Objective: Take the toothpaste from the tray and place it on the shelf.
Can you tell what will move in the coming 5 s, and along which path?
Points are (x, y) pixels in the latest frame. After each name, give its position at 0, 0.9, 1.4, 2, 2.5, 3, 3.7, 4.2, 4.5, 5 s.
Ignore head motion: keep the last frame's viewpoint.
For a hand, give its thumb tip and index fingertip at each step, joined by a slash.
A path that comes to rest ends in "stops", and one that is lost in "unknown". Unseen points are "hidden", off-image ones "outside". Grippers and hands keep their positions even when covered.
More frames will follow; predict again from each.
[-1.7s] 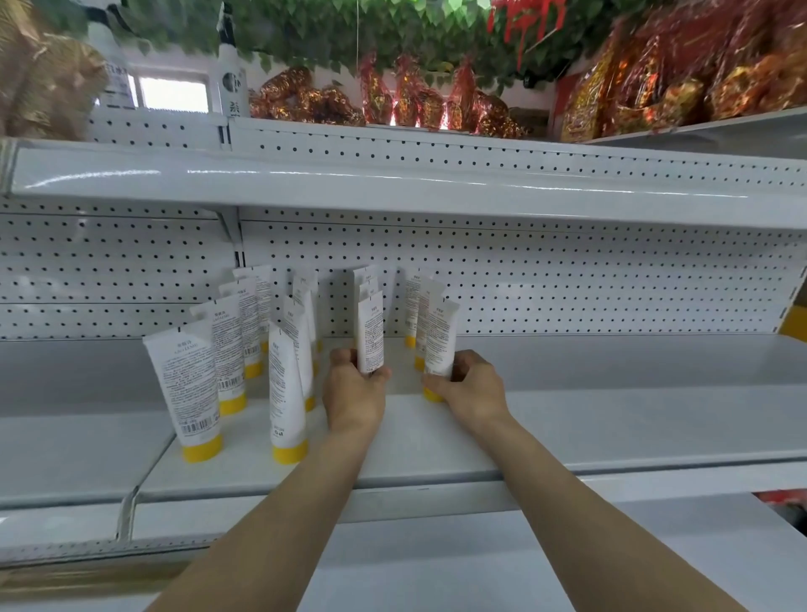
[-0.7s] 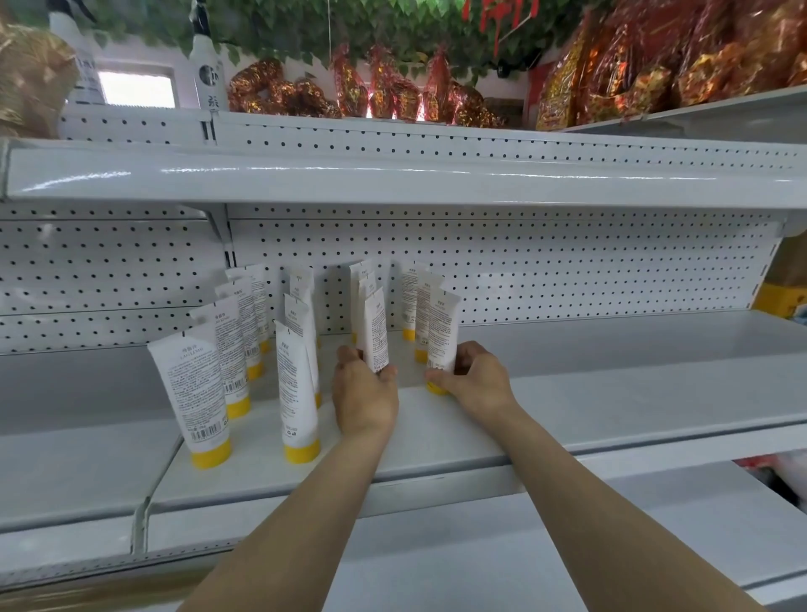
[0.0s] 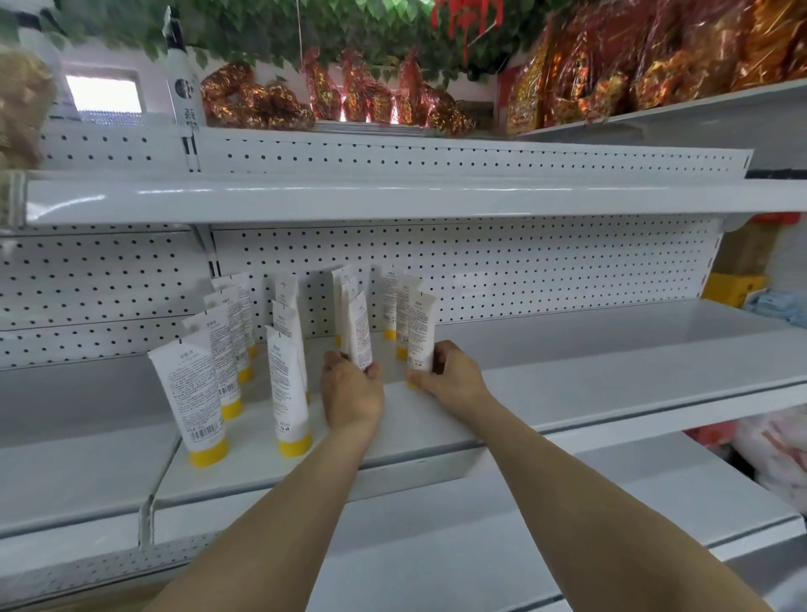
left hand: (374, 364)/(346, 363) outside outside outside outside outside outside outside outside outside
right hand: (408, 375)/(426, 357) outside outside outside outside outside outside outside outside outside

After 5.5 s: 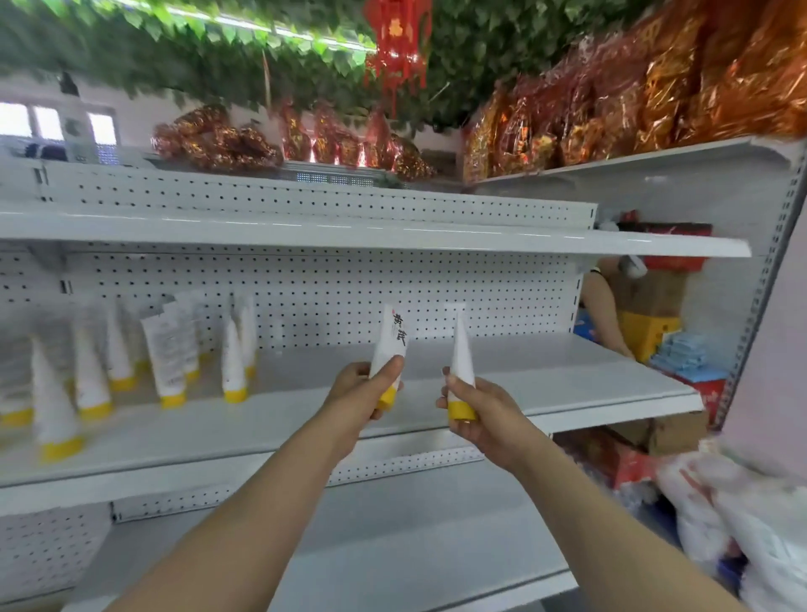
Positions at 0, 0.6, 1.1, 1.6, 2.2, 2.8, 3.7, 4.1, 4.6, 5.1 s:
white toothpaste tube with yellow cap: (390, 353) (257, 356) (143, 375) (142, 379) (140, 382) (141, 382) (141, 380) (140, 383) stops
white toothpaste tube with yellow cap: (462, 366) (334, 328) (317, 317) (317, 321) (304, 322) (301, 317) stops
left hand: (399, 356)/(393, 371) (258, 356)/(272, 365) (180, 400)/(146, 383) (178, 402)/(137, 392) (173, 410)/(136, 401) (174, 410)/(135, 401) (171, 408)/(133, 403) (170, 411)/(130, 408) (307, 449)/(243, 398) (749, 474)/(656, 417)
right hand: (448, 378)/(441, 378) (321, 342)/(318, 344) (297, 339)/(299, 334) (299, 342)/(311, 333) (297, 341)/(305, 333) (294, 337)/(303, 330) (289, 340)/(312, 338) (315, 341)/(339, 337) (467, 389)/(485, 338) outside

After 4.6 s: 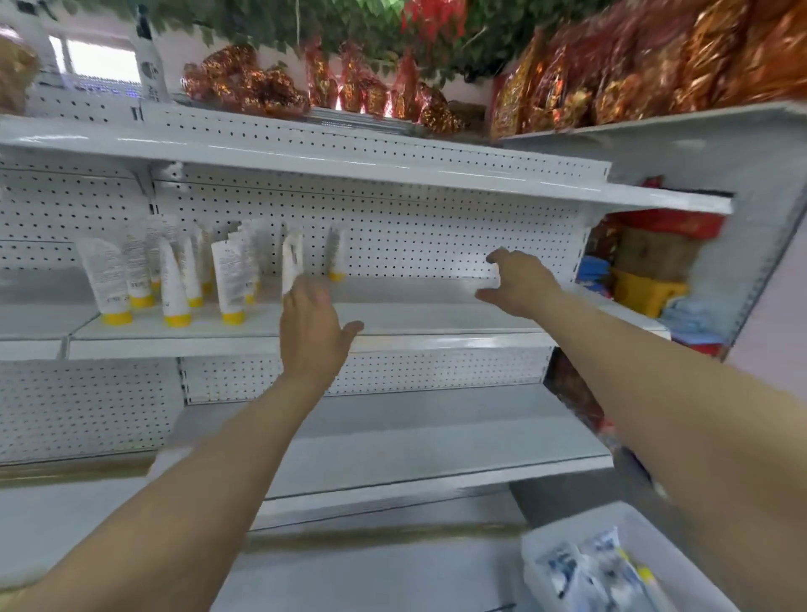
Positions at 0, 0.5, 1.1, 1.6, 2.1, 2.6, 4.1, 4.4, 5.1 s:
white toothpaste tube with yellow cap: hidden hidden (607, 561) (607, 561) (612, 555) (612, 567) (415, 418) (380, 312) (294, 282)
white toothpaste tube with yellow cap: hidden (666, 604) (666, 604) (666, 604) (655, 586) (656, 610) (490, 386) (445, 294) (357, 258)
left hand: (361, 321)/(318, 284) (652, 338)/(603, 308) (688, 415)/(656, 399) (637, 513)/(611, 509) (614, 541)/(599, 547) (612, 555)/(603, 569) (422, 415)/(420, 401) (393, 319)/(385, 307) (305, 298)/(293, 283)
right hand: (475, 292)/(492, 259) (759, 350)/(788, 329) (769, 432)/(781, 431) (694, 542)/(703, 555) (648, 571)/(656, 580) (645, 584)/(654, 588) (481, 399)/(474, 395) (432, 310)/(432, 306) (344, 275)/(357, 267)

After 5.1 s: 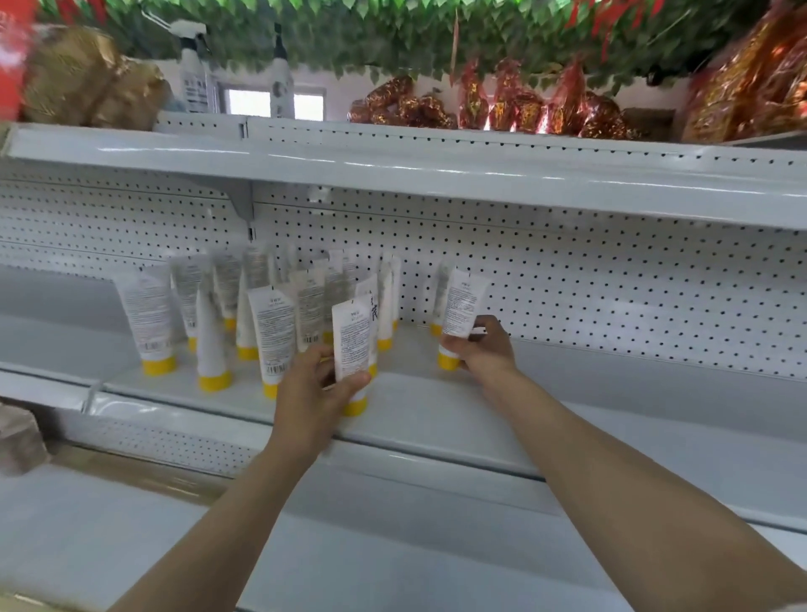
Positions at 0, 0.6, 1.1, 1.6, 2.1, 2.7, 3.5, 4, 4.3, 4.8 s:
white toothpaste tube with yellow cap: (353, 353) (354, 352) (353, 350) (353, 350) (351, 352) (347, 352) (369, 361) (440, 338) (435, 331) (430, 332)
white toothpaste tube with yellow cap: (460, 318) (440, 310) (441, 307) (443, 307) (441, 307) (422, 307) stops
left hand: (365, 379)/(351, 355) (366, 386)/(347, 361) (367, 386)/(347, 364) (366, 385)/(346, 362) (366, 386)/(345, 363) (357, 394)/(333, 369) (289, 382)/(266, 356) (284, 374)/(269, 364) stops
right hand: (438, 340)/(461, 328) (425, 331)/(446, 323) (426, 325)/(445, 325) (426, 326)/(447, 326) (425, 324)/(447, 334) (372, 353)/(381, 354) (343, 393)/(375, 365) (415, 356)/(436, 354) (416, 347)/(434, 358) (409, 347)/(435, 355)

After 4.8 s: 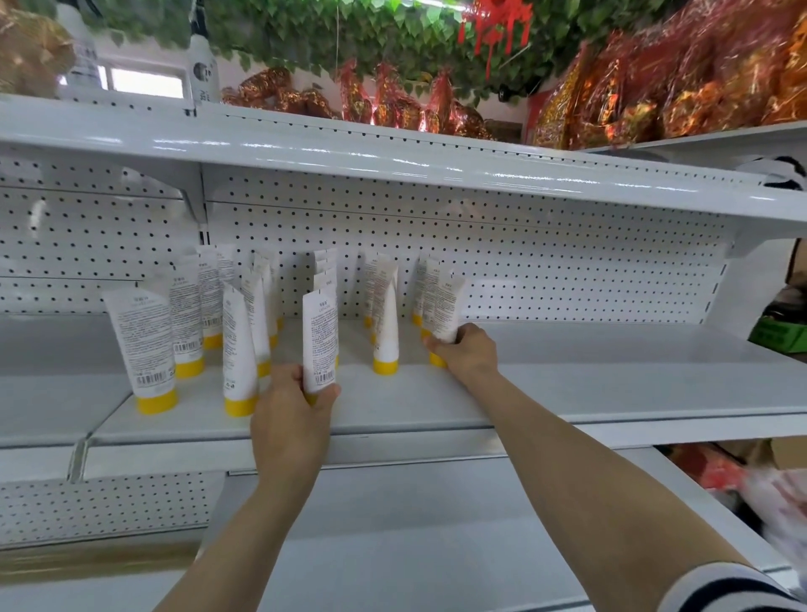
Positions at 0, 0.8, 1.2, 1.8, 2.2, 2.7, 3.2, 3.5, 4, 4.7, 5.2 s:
left hand: (331, 383)/(306, 376) (328, 386)/(307, 377) (352, 406)/(288, 381) outside outside outside outside outside outside outside outside
right hand: (427, 337)/(446, 342) (433, 340)/(447, 342) (502, 364)/(525, 350) outside outside outside outside outside outside outside outside

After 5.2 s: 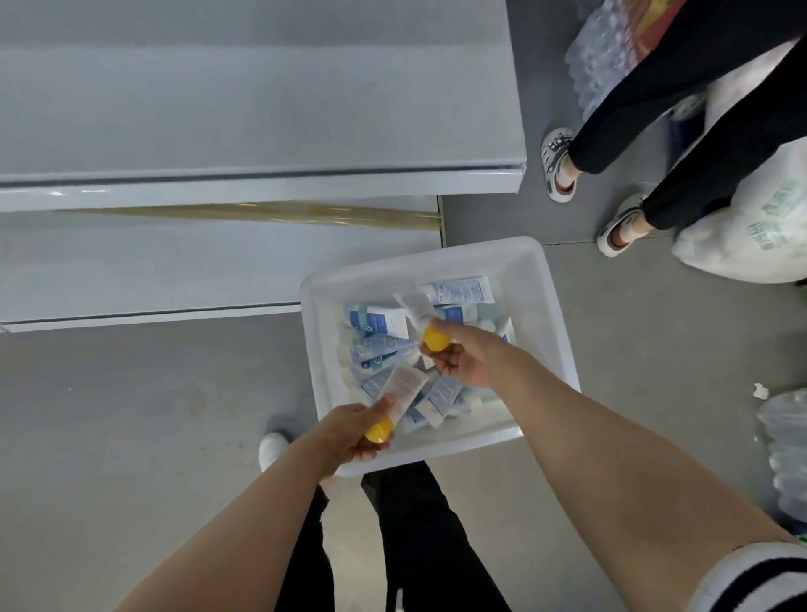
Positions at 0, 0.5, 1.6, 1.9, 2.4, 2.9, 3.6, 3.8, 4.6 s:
white toothpaste tube with yellow cap: (395, 401) (263, 326) hidden hidden outside outside hidden hidden hidden
white toothpaste tube with yellow cap: (424, 318) (279, 341) hidden hidden hidden hidden hidden hidden hidden
left hand: (393, 394)/(390, 423) (168, 420)/(204, 421) unknown
right hand: (428, 322)/(429, 335) (263, 400)/(267, 361) unknown

